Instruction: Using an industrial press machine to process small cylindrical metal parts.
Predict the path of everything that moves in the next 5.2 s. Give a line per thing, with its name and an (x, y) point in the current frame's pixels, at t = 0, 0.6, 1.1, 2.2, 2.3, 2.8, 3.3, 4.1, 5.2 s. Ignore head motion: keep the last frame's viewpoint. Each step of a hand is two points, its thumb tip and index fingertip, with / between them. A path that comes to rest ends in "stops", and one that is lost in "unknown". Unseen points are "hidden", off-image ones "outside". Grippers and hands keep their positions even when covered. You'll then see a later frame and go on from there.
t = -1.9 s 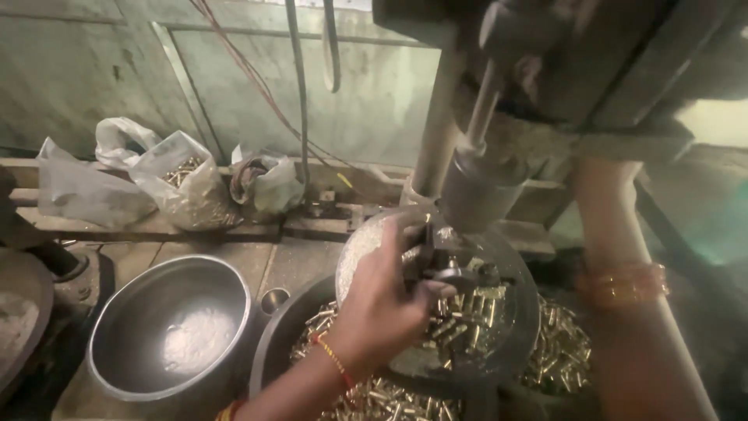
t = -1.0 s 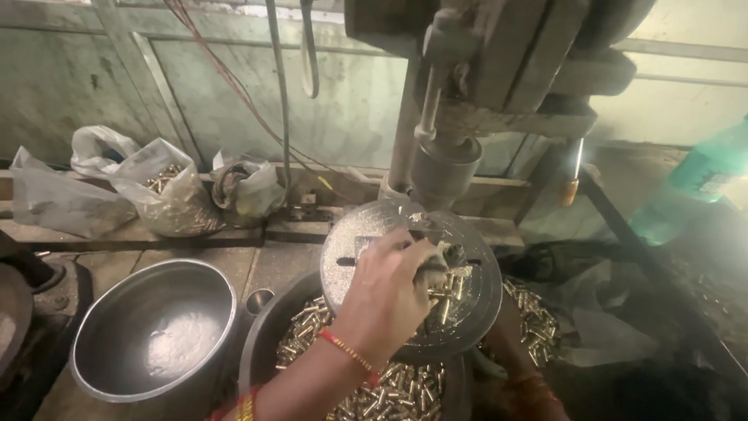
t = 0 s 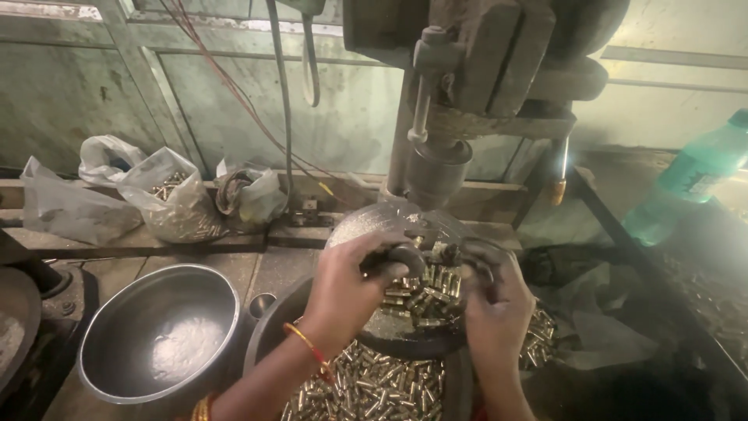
round metal jig with knob: (404, 262) (415, 255) (418, 258) (402, 277) (397, 279) (400, 265) (443, 285) (420, 258) (416, 253)
left hand: (405, 271)/(408, 240) (417, 261)/(385, 206) (408, 260)/(394, 213) (404, 285)/(405, 258) (400, 287)/(398, 254) (402, 271)/(393, 241) (441, 288)/(454, 273) (407, 262)/(402, 239) (415, 257)/(393, 201)
right hand: (462, 271)/(470, 246) (536, 195)/(602, 157) (527, 121)/(538, 104) (469, 306)/(474, 303) (467, 302)/(471, 297) (514, 293)/(514, 277) (490, 294)/(503, 280) (461, 281)/(462, 264) (523, 126)/(529, 105)

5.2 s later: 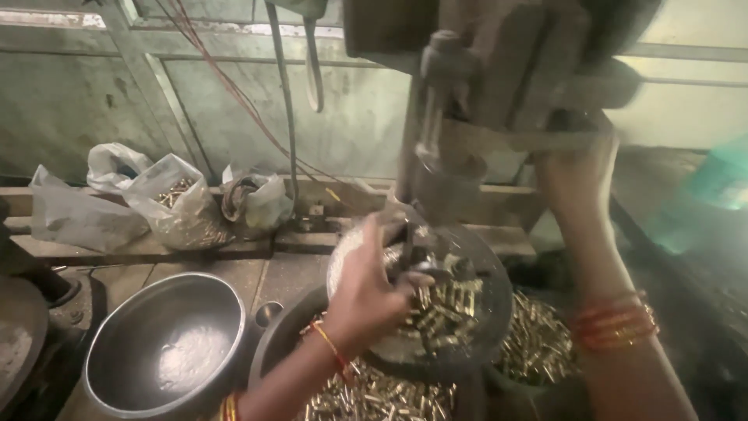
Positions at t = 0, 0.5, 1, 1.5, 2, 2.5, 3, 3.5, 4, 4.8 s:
round metal jig with knob: (425, 272) (426, 274) (436, 279) (414, 293) (417, 293) (426, 275) (428, 280) (432, 279) (442, 279) (430, 298)
left hand: (424, 277)/(401, 216) (417, 274)/(399, 226) (431, 292)/(442, 263) (414, 299)/(421, 269) (415, 294)/(428, 279) (415, 281)/(397, 241) (411, 285)/(400, 221) (420, 286)/(433, 260) (435, 292)/(441, 259) (432, 301)/(447, 290)
right hand: (539, 134)/(546, 111) (536, 153)/(540, 136) (496, 336)/(496, 332) (543, 295)/(539, 280) (453, 291)/(454, 279) (479, 287)/(470, 274) (533, 130)/(540, 116) (519, 237)/(519, 229) (517, 314)/(520, 306) (529, 305)/(527, 289)

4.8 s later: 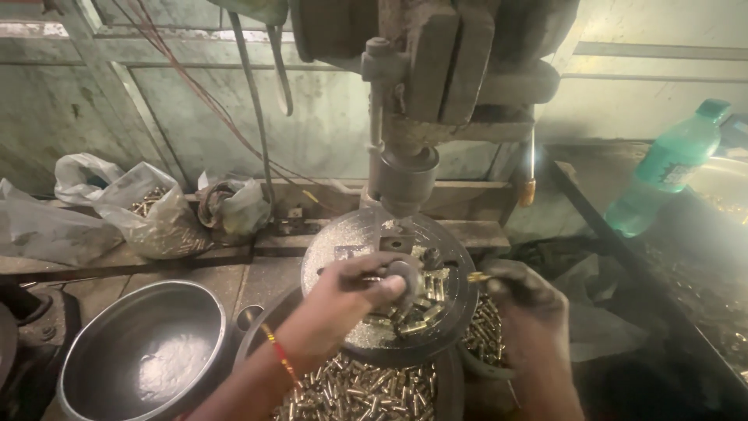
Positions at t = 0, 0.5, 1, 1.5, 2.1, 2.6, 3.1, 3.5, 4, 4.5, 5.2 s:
round metal jig with knob: (400, 281) (394, 278) (391, 284) (399, 261) (392, 261) (402, 259) (406, 261) (380, 273) (389, 266) (396, 275) (402, 263)
small brass pin: (478, 277) (433, 271) (413, 272) hidden hidden hidden hidden hidden hidden hidden hidden
small brass pin: hidden hidden hidden hidden hidden hidden hidden (485, 267) (414, 250) hidden hidden
left hand: (401, 283)/(415, 273) (392, 272)/(406, 265) (394, 284)/(402, 280) (378, 270)/(385, 239) (381, 268)/(369, 214) (391, 268)/(402, 242) (408, 270)/(413, 252) (384, 277)/(391, 254) (387, 276)/(391, 253) (388, 280)/(390, 262) (381, 271)/(388, 255)
right hand: (493, 284)/(489, 270) (456, 277)/(454, 262) (439, 287)/(429, 274) (439, 275)/(433, 264) (501, 121)/(510, 105) (496, 227)/(495, 223) (502, 308)/(500, 303) (496, 276)/(495, 261) (430, 269)/(428, 250) (446, 269)/(440, 257) (447, 276)/(439, 264)

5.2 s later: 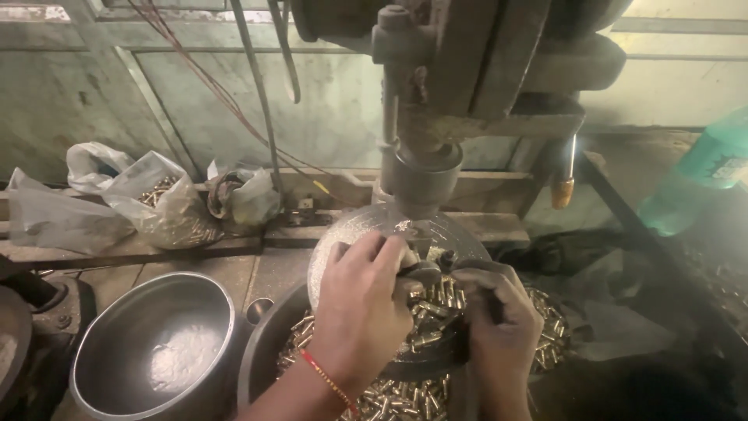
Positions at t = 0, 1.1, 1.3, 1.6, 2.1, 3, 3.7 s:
left hand: (396, 282)/(403, 266) (399, 269)/(378, 222) (402, 271)/(380, 229) (406, 279)/(424, 249) (418, 281)/(426, 250) (410, 284)/(420, 267) (401, 288)/(427, 249)
right hand: (468, 287)/(460, 274) (512, 106)/(531, 83) (504, 131)/(527, 111) (556, 288)/(555, 274) (517, 300)/(523, 289) (482, 304)/(482, 296) (486, 316)/(486, 313)

